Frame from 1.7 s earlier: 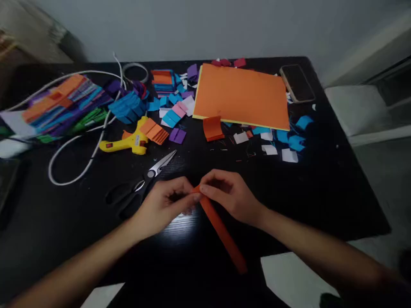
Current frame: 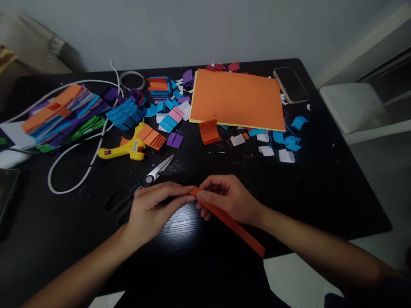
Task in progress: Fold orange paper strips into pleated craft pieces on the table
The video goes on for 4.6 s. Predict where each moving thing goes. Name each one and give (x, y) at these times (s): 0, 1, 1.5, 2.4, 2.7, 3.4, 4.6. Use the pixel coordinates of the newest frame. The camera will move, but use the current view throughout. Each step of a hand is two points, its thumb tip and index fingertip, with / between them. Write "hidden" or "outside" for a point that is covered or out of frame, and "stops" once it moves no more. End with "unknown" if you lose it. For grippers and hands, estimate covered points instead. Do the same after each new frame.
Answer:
long orange paper strip: (226, 219) (224, 215) (209, 198) (202, 198) (202, 194) (203, 189) (206, 185)
left hand: (192, 198)/(196, 191) (187, 189)/(186, 200) (186, 187)/(186, 193) (193, 196)/(196, 199) (191, 193)/(192, 196) (194, 190)/(195, 193) (191, 196)/(197, 189)
right hand: (194, 196)/(196, 199) (194, 196)/(196, 199) (198, 199)/(198, 202) (198, 201)/(198, 202) (203, 198)/(203, 198) (210, 187)/(204, 186) (211, 188)/(202, 189)

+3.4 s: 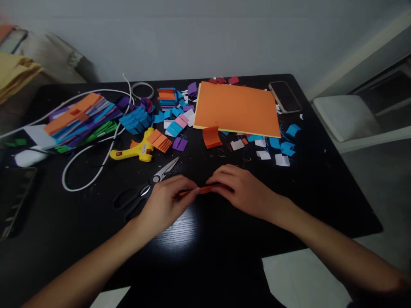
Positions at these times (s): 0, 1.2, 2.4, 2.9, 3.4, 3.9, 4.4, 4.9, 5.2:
left hand: (198, 189)/(198, 193) (195, 195)/(200, 189) (195, 199)/(202, 191) (192, 210)/(203, 192) (198, 206)/(205, 189) (211, 206)/(212, 184) (213, 206)/(210, 186) stops
right hand: (212, 187)/(206, 186) (213, 188)/(205, 190) (217, 196)/(210, 191) (223, 197)/(214, 186) (229, 194)/(220, 180) (245, 191)/(242, 177) (223, 203)/(212, 185) (239, 200)/(236, 180) (238, 200)/(235, 182)

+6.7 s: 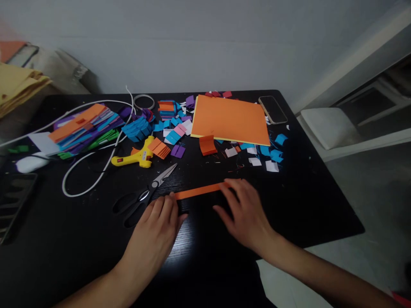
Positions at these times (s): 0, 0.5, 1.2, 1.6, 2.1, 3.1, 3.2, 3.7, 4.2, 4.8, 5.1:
long orange paper strip: (205, 190) (204, 190) (205, 190) (204, 191) (200, 189) (187, 199) (186, 197) (198, 196) (197, 188) (202, 183) (202, 185)
left hand: (182, 213)/(176, 195) (184, 213)/(176, 196) (180, 198)/(175, 198) (180, 180)/(178, 187) (161, 166)/(171, 158) (191, 183)/(187, 191) (188, 182)/(187, 189) (196, 213)/(195, 215) (193, 194)/(192, 201) (199, 202)/(198, 203) (202, 208)/(203, 206)
right hand: (217, 204)/(221, 185) (204, 215)/(201, 194) (226, 194)/(225, 180) (207, 192)/(204, 189) (198, 192)/(200, 186) (185, 218)/(186, 203) (185, 219)/(186, 205) (210, 183)/(197, 183) (208, 183)/(198, 191) (208, 171)/(203, 176) (206, 174)/(202, 179)

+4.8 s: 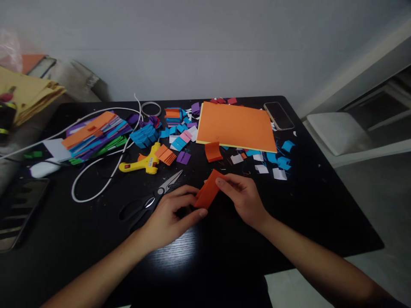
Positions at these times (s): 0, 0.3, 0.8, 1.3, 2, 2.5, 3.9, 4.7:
long orange paper strip: (208, 191) (208, 193) (207, 191) (203, 200) (202, 211) (205, 211) (207, 216) (189, 191)
left hand: (205, 211)/(204, 212) (208, 217)/(209, 215) (205, 207)/(203, 217) (195, 198)/(193, 190) (195, 198)/(196, 192) (195, 199)/(198, 195) (197, 201)/(196, 205) (173, 183)/(173, 183)
right hand: (215, 179)/(210, 184) (213, 183)/(208, 187) (214, 179)/(209, 185) (205, 193)/(205, 191) (202, 198)/(204, 193) (203, 198)/(202, 194) (202, 203)/(199, 199) (204, 199)/(207, 196)

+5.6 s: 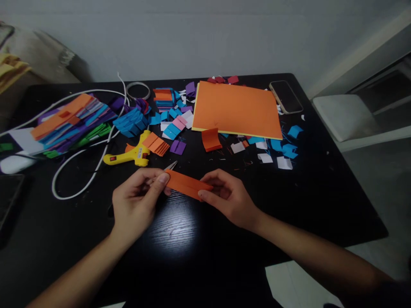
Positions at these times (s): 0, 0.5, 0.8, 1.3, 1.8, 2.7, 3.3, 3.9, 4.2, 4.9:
long orange paper strip: (188, 186) (189, 179) (190, 176) (191, 175) (191, 174) (189, 174) (191, 175) (186, 225) (188, 218) (203, 217)
left hand: (167, 175)/(167, 177) (169, 174)/(170, 180) (171, 175)/(169, 182) (172, 176)/(170, 183) (171, 175)/(170, 182) (169, 174)/(168, 181) (171, 176)/(172, 184) (181, 189)/(191, 180) (191, 192)/(193, 186) (193, 190)/(196, 191)
right hand: (198, 195)/(201, 184) (205, 181)/(210, 179) (211, 177)/(209, 173) (211, 181)/(209, 175) (215, 180)/(216, 165) (213, 176)/(216, 182) (214, 172)/(214, 176) (203, 197)/(207, 200) (202, 194)/(199, 185) (203, 190)/(200, 189)

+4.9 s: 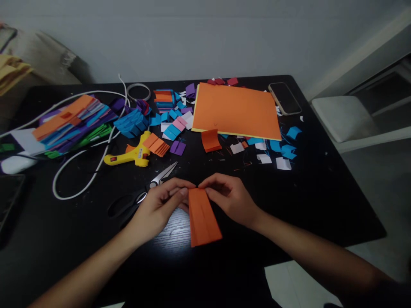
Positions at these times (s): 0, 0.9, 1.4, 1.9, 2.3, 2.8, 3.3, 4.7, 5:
long orange paper strip: (203, 217) (199, 201) (198, 200) (197, 198) (208, 222) (202, 219) (191, 192) (189, 187) (191, 181)
left hand: (193, 190)/(196, 191) (193, 194)/(192, 199) (191, 194)/(191, 199) (191, 194)/(192, 199) (188, 195)/(194, 196) (195, 195)/(196, 196) (179, 182)/(179, 184) (169, 177)/(169, 181) (173, 176)/(174, 181)
right hand: (202, 190)/(199, 189) (198, 197)/(198, 194) (198, 195)/(200, 193) (202, 192)/(199, 191) (204, 190)/(201, 189) (198, 195)/(200, 196) (199, 195)/(197, 191) (202, 187)/(206, 186) (204, 183)/(209, 182)

